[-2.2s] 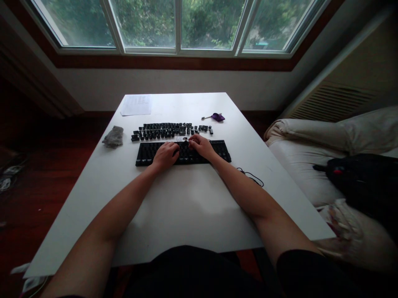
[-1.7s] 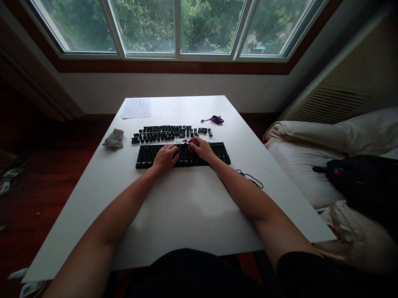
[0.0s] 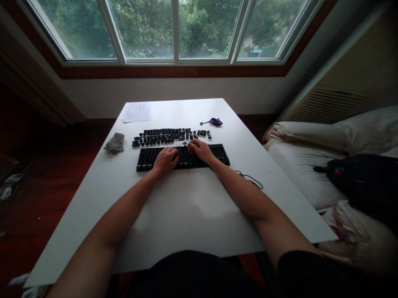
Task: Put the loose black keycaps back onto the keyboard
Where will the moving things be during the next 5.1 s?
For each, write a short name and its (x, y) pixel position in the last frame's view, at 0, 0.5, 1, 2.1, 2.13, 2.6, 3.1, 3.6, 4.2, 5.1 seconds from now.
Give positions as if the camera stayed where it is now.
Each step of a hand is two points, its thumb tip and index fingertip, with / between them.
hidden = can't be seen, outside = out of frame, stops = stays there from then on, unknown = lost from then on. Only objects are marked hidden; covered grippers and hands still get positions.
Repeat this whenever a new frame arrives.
right hand: (189, 144)/(189, 146) (190, 143)/(191, 147) (190, 144)/(191, 147) (190, 148)/(186, 142) (190, 148)/(186, 143) (189, 148)/(188, 145) (191, 143)/(188, 139) (190, 141)/(191, 139) (191, 141)/(189, 143) (189, 143)/(188, 146)

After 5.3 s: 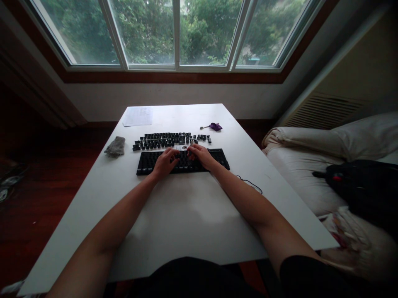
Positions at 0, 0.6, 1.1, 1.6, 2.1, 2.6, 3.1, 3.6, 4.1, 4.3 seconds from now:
black keycap: (178, 154) (169, 147) (165, 146) (174, 145) (175, 144) (175, 143) hidden hidden hidden hidden
left hand: (178, 159)/(180, 154) (172, 149)/(170, 146) (164, 146)/(165, 142) (174, 145)/(175, 142) (176, 145)/(177, 144) (177, 146)/(177, 142) (186, 163)/(188, 160) (186, 167)/(188, 165) stops

